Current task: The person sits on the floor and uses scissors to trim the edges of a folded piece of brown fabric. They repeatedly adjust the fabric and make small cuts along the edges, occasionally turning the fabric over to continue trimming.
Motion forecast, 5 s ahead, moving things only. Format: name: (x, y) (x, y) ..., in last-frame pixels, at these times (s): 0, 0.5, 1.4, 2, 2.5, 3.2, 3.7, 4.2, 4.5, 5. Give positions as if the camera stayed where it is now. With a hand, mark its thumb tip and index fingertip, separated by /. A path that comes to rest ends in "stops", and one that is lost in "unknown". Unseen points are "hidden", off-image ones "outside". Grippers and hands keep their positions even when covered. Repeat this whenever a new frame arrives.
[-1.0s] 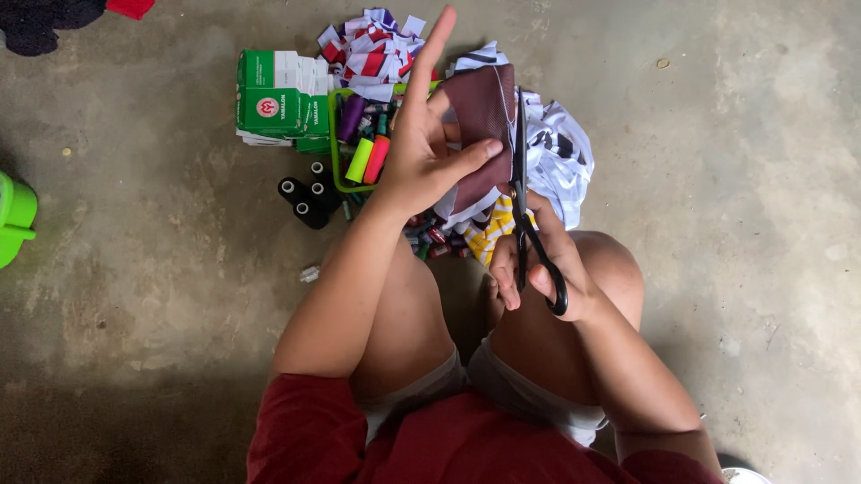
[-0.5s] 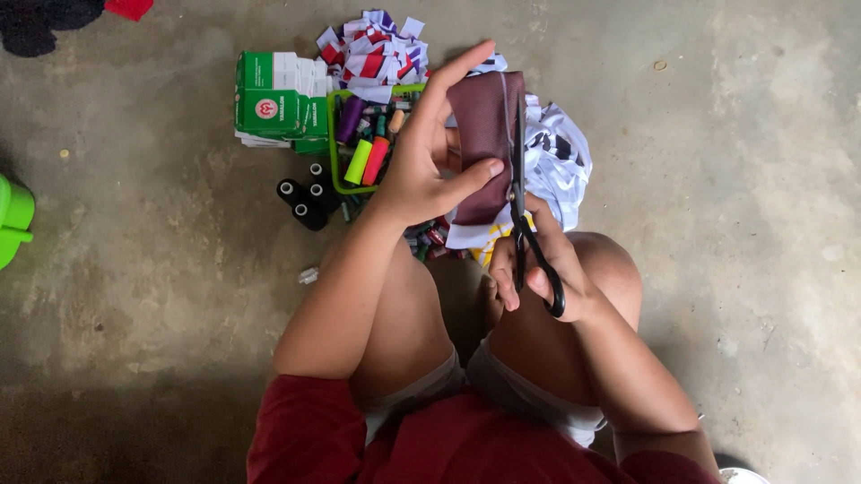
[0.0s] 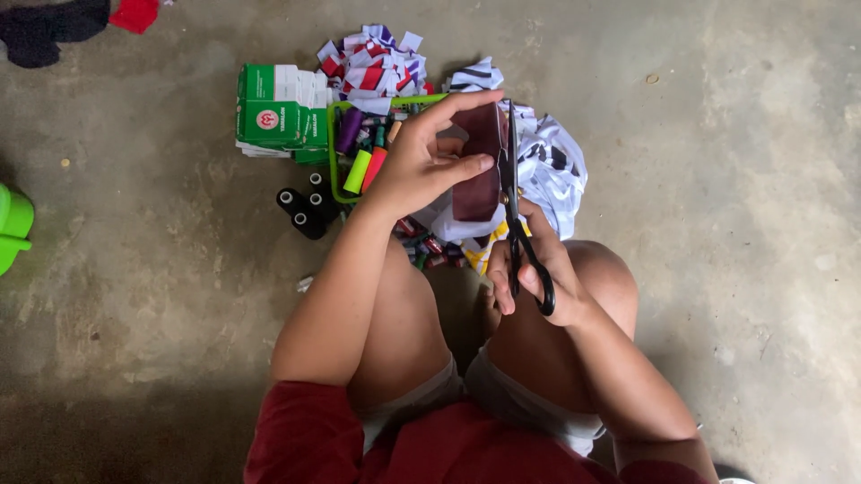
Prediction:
black-handled scissors: (511, 211) (512, 214) (512, 219) (516, 224) (514, 224) (513, 228) (513, 228) (506, 220) (527, 221) (581, 156)
brown and white fabric piece: (475, 168) (476, 160) (484, 154) (490, 162) (489, 161) (488, 164) (489, 167) (472, 162) (434, 152) (502, 200)
left hand: (490, 159)/(501, 100) (492, 144)/(497, 95) (498, 172)/(505, 89) (505, 188)/(512, 95) (503, 192)/(510, 96) (504, 193)/(510, 95) (504, 197)/(512, 97) (491, 175)/(484, 82) (427, 121)/(422, 59) (503, 176)/(523, 118)
right hand: (528, 274)/(499, 206) (526, 282)/(496, 201) (527, 298)/(497, 206) (524, 309)/(503, 218) (518, 309)/(507, 218) (518, 310)/(513, 218) (512, 307)/(516, 218) (505, 309)/(510, 214) (505, 258)/(511, 202) (524, 191)/(579, 155)

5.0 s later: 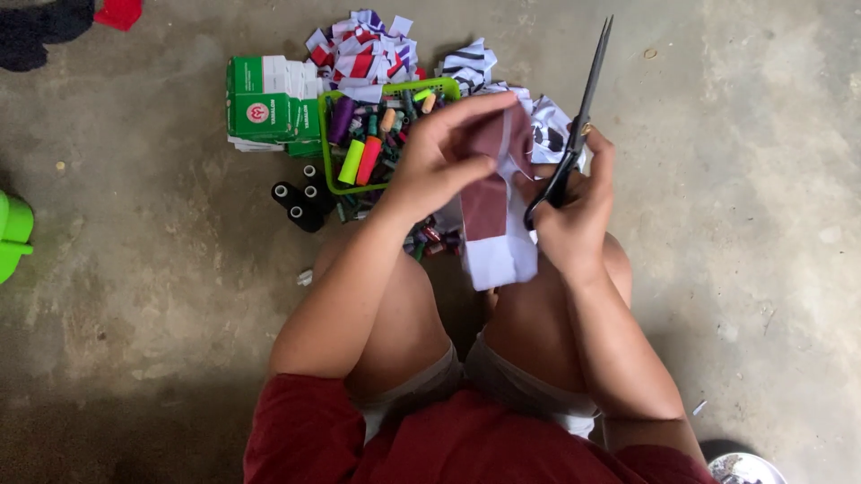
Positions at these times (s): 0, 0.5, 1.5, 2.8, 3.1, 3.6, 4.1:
black-handled scissors: (576, 138) (628, 126) (609, 132) (640, 132) (651, 131) (653, 130) (661, 131)
brown and white fabric piece: (495, 188) (510, 172) (515, 203) (516, 197) (521, 196) (531, 193) (527, 190)
left hand: (495, 164)/(512, 102) (509, 157)/(507, 93) (477, 172)/(506, 145) (505, 130)/(462, 172) (504, 150)/(493, 171) (507, 148)/(502, 216) (506, 122)/(519, 150)
right hand: (518, 178)/(574, 138) (563, 162)/(631, 119) (551, 156)/(611, 118) (570, 152)/(641, 122) (579, 146)/(649, 119) (581, 145)/(651, 120) (585, 149)/(660, 123)

